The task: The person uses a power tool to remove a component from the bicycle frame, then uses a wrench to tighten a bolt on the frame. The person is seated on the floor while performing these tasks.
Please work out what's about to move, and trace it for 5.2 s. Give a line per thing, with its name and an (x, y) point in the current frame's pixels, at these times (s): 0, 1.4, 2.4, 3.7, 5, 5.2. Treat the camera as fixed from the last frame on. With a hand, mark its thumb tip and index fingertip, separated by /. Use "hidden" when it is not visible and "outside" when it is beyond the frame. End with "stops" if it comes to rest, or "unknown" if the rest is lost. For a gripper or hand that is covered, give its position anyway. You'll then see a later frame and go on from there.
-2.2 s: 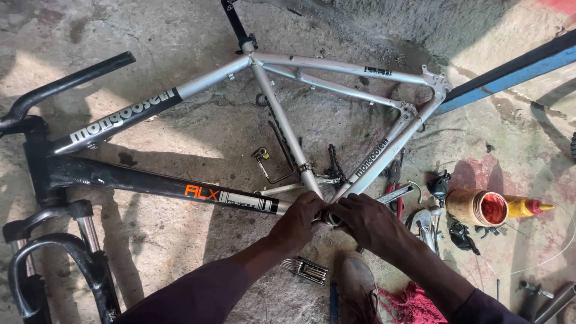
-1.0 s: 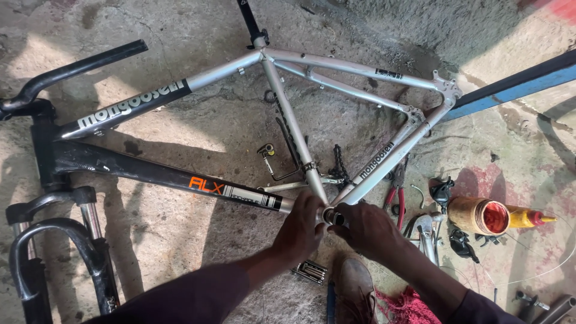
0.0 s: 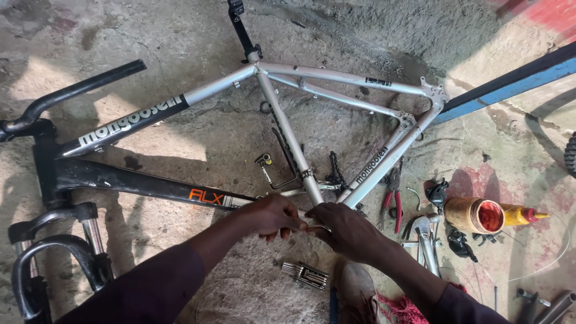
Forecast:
bottom bracket socket tool with long metal handle: (304, 226) (292, 197) (352, 186) (320, 255) (375, 180) (374, 184)
left hand: (301, 229)/(294, 233) (289, 211)/(288, 213) (329, 231)/(329, 216) (284, 216)/(286, 203) stops
right hand: (310, 229)/(313, 222) (300, 200)/(304, 213) (332, 196)/(359, 179) (334, 212)/(335, 216) (340, 230)/(342, 220) (340, 231)/(344, 222)

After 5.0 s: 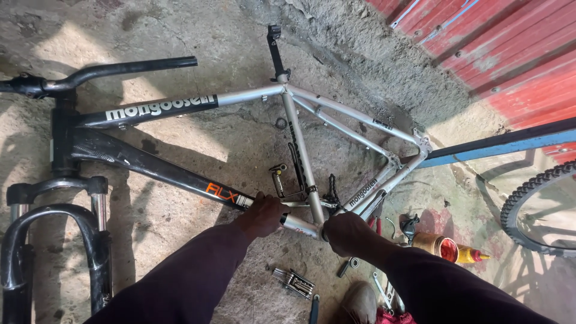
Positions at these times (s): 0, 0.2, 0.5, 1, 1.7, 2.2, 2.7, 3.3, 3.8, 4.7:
bottom bracket socket tool with long metal handle: (371, 207) (370, 210) (378, 232) (347, 274) (382, 235) (372, 222) (333, 235) (332, 233) (375, 222) (370, 217)
right hand: (333, 247)/(336, 239) (333, 248)/(338, 241) (327, 243)/(336, 241) (326, 231)/(328, 241) (337, 247)/(337, 232) (332, 240)/(327, 228) (327, 232)/(334, 236) (330, 236)/(336, 235) (334, 245)/(325, 224) (335, 241)/(322, 222)

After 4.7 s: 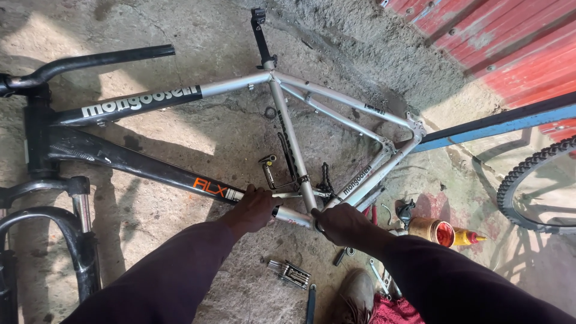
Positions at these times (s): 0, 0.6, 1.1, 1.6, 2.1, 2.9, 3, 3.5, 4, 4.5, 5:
bottom bracket socket tool with long metal handle: (362, 206) (318, 271) (371, 219) (365, 205) (367, 207) (368, 214) (370, 215) (371, 216) (374, 219) (371, 211) (371, 212)
right hand: (327, 232)/(313, 213) (320, 223)/(321, 232) (328, 232)/(327, 219) (325, 231)/(320, 218) (331, 235)/(323, 219) (327, 233)/(319, 212) (327, 234)/(318, 213) (327, 232)/(319, 209) (326, 233)/(322, 215) stops

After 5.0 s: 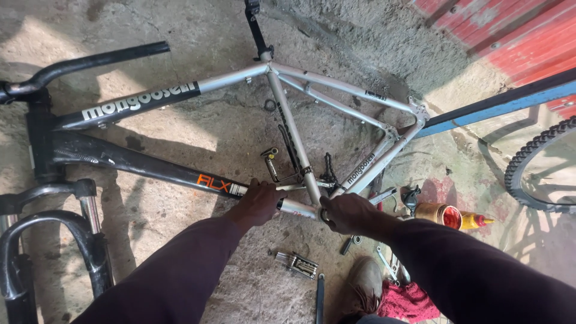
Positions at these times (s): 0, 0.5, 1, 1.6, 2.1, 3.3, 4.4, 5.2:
silver and black Mongoose bicycle frame: (289, 122) (288, 124) (289, 124) (289, 122) (285, 114) (294, 122) (302, 116) (286, 116)
bottom bracket socket tool with long metal handle: (374, 200) (377, 216) (327, 216) (325, 212) hidden (342, 213) (351, 240) (341, 234)
left hand: (275, 210)/(283, 195) (275, 210)/(284, 195) (273, 210)/(284, 195) (276, 210)/(284, 195) (320, 212)/(318, 200) (330, 216)/(322, 213) (327, 216)/(328, 203) (286, 214)/(285, 194)
right hand: (331, 222)/(322, 204) (326, 224)/(328, 208) (322, 220)/(329, 213) (321, 214)/(332, 216) (339, 242)/(349, 236) (375, 192)/(356, 199) (367, 213)/(360, 217) (336, 242)/(349, 222)

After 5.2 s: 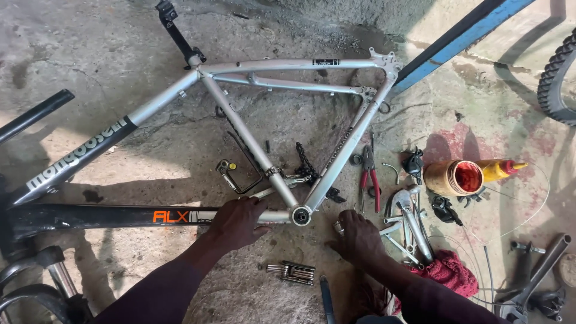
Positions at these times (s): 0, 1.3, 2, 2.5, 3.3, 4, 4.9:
bottom bracket socket tool with long metal handle: (340, 228) (340, 229) (342, 227) (341, 233) (335, 241) stops
silver combination spanner: hidden hidden hidden hidden hidden (395, 222) (317, 227)
left hand: (266, 229)/(260, 209) (269, 236)/(256, 215) (269, 232)/(255, 217) (268, 232)/(256, 217) (270, 230)/(259, 214) (289, 223)/(284, 204) (291, 217)/(286, 205)
right hand: (330, 242)/(341, 217) (297, 221)/(294, 205) (297, 224)/(296, 211) (293, 221)/(298, 208) (387, 223)/(392, 228) (390, 233)/(395, 238) (333, 234)/(345, 245)

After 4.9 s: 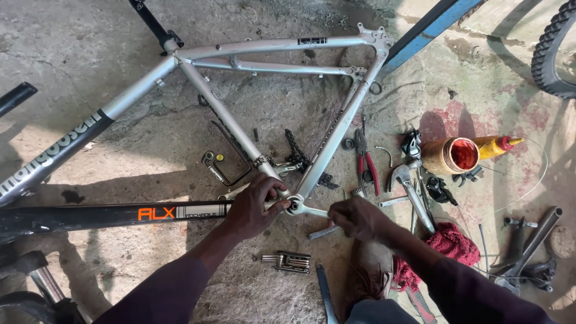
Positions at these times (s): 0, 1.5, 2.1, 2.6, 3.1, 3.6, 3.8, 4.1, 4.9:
silver combination spanner: (315, 212) (347, 175) stops
silver combination spanner: (393, 202) (356, 192) (325, 215) (304, 221) (282, 226) stops
flat pedal wrench with blue handle: (326, 296) (326, 296) (326, 296) (326, 296) (330, 250) (333, 215) (334, 214) (334, 218) (269, 250)
left hand: (288, 203)/(282, 191) (290, 208)/(286, 192) (287, 208)/(283, 190) (282, 212)/(280, 192) (280, 213)/(278, 194) (284, 207)/(279, 191) (286, 207)/(281, 191) (286, 206)/(281, 191) (234, 219)/(222, 200)
right hand: (332, 218)/(344, 229) (371, 184)/(376, 185) (347, 224)/(347, 231) (331, 259)/(330, 236) (318, 284)/(320, 279) (355, 223)/(351, 214) (352, 224)/(348, 218) (348, 226)/(343, 227) (259, 264)/(253, 279)

